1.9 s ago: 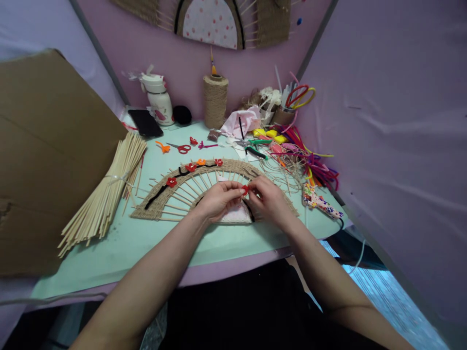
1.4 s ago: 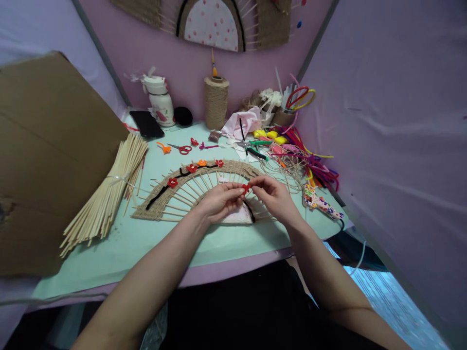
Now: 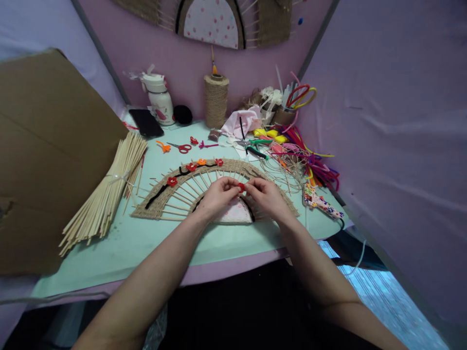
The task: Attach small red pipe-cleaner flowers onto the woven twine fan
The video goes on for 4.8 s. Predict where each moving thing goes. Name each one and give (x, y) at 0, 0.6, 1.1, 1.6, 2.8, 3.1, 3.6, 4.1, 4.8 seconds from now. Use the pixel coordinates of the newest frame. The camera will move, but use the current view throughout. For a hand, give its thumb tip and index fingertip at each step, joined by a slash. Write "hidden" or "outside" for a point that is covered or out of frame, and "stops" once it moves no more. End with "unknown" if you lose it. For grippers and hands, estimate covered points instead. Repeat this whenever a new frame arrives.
small red pipe-cleaner flower: (242, 186) (240, 184) (244, 190) (243, 187) (241, 199) (240, 185) (239, 190) (239, 186) (244, 188)
left hand: (244, 189)/(240, 187) (244, 187)/(240, 186) (244, 193)/(244, 193) (244, 187)/(242, 190) (249, 196)/(242, 201) (238, 184)/(238, 188) (240, 189)/(238, 194) (241, 189)/(241, 191) (247, 191)/(244, 190)
right hand: (244, 185)/(246, 193) (244, 186)/(244, 189) (247, 190)/(248, 195) (246, 186)/(247, 192) (248, 201)/(243, 201) (243, 188)/(244, 191) (244, 192)/(243, 195) (242, 185)/(240, 182) (244, 185)/(246, 190)

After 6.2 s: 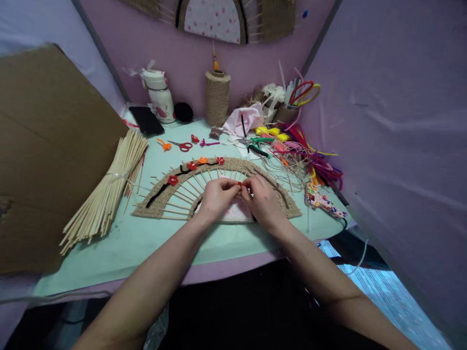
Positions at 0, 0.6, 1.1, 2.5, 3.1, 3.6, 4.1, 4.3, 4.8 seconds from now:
right hand: (245, 186)/(243, 189) (244, 183)/(242, 184) (243, 184)/(242, 188) (244, 188)/(250, 192) (244, 185)/(238, 183) (246, 182)/(239, 182) (248, 185)/(239, 185) (247, 182)/(242, 184) (246, 182)/(241, 179)

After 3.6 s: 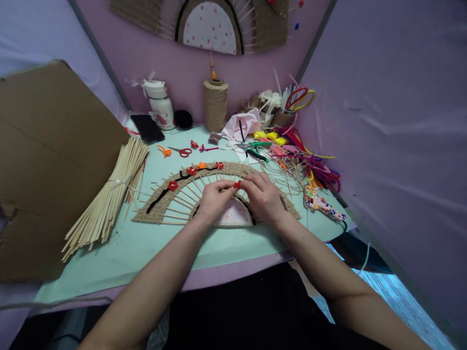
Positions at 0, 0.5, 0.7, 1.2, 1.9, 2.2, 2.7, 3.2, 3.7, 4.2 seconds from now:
left hand: (239, 188)/(240, 187) (239, 187)/(241, 188) (241, 188)/(242, 186) (242, 186)/(241, 185) (248, 193)/(247, 195) (249, 193)/(247, 194) (241, 184)/(239, 182) (238, 185)/(241, 185) stops

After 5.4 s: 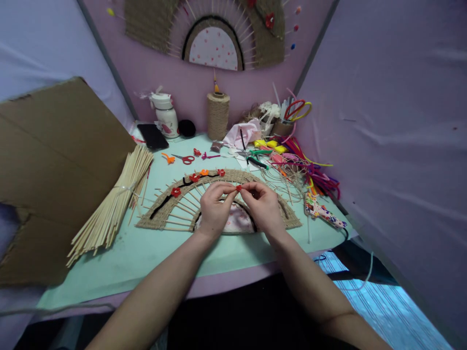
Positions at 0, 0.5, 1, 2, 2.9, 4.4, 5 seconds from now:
left hand: (236, 190)/(236, 192) (238, 190)/(238, 193) (237, 189)/(236, 190) (248, 194)/(245, 195) (238, 187)/(233, 181) (238, 192)/(240, 190) (239, 189)/(239, 188)

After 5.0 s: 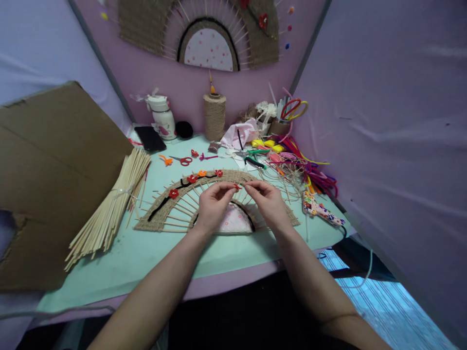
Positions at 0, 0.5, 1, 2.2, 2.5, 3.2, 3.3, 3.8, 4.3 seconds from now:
small red pipe-cleaner flower: (237, 187) (236, 185) (236, 187) (242, 187) (240, 189) (239, 190) (239, 190) (242, 195) (243, 194)
left hand: (236, 189)/(236, 188) (237, 188)/(234, 188) (236, 192)/(236, 190) (242, 193)/(235, 189) (240, 192)/(236, 188) (241, 193)/(235, 187) (241, 192)/(235, 188) (244, 195)/(241, 194) (244, 197)/(242, 195)
right hand: (245, 187)/(243, 188) (242, 189)/(241, 193) (243, 191)/(239, 193) (246, 190)/(246, 193) (245, 192)/(243, 197) (245, 192)/(243, 195) (245, 192)/(244, 196) (247, 195)/(245, 199) (247, 194)/(248, 197)

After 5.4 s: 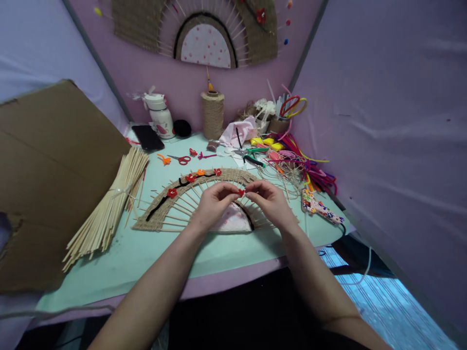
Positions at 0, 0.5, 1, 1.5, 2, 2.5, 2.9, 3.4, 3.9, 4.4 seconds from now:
left hand: (240, 195)/(239, 194) (236, 195)/(234, 181) (239, 194)/(232, 182) (238, 198)/(237, 185) (243, 194)/(241, 191) (242, 198)/(237, 197) (242, 198)/(236, 195) (242, 197)/(238, 194) (241, 195)/(241, 193) (235, 190)/(236, 191)
right hand: (246, 193)/(247, 190) (241, 193)/(238, 192) (244, 193)/(239, 195) (244, 194)/(241, 194) (247, 194)/(245, 196) (244, 198)/(242, 201) (242, 198)/(242, 201) (242, 196)/(243, 199) (245, 193)/(246, 196) (242, 188)/(241, 194)

